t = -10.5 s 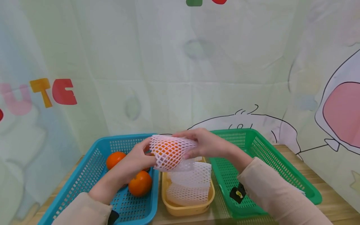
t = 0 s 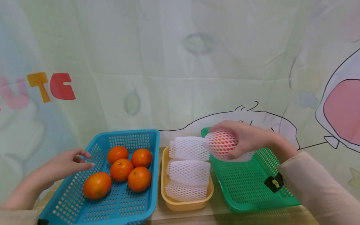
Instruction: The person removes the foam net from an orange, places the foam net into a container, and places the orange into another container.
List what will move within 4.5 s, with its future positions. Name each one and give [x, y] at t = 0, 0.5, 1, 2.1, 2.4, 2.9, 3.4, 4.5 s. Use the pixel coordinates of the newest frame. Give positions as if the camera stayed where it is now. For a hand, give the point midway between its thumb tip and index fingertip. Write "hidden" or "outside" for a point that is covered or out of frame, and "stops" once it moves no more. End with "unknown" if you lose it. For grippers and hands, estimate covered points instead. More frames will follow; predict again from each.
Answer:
orange: [223, 144] [212, 145] [200, 146] [187, 152] [182, 150] [173, 151] [163, 153] hidden
white foam net: [222, 144] [212, 145] [199, 147] [186, 153] [181, 150] [174, 152] [171, 153] hidden
left hand: [88, 160] [112, 154] [143, 152] [172, 147] [173, 147] [170, 146] [156, 147] unknown
right hand: [210, 144] [199, 144] [189, 146] [178, 152] [172, 150] [168, 150] [171, 145] unknown

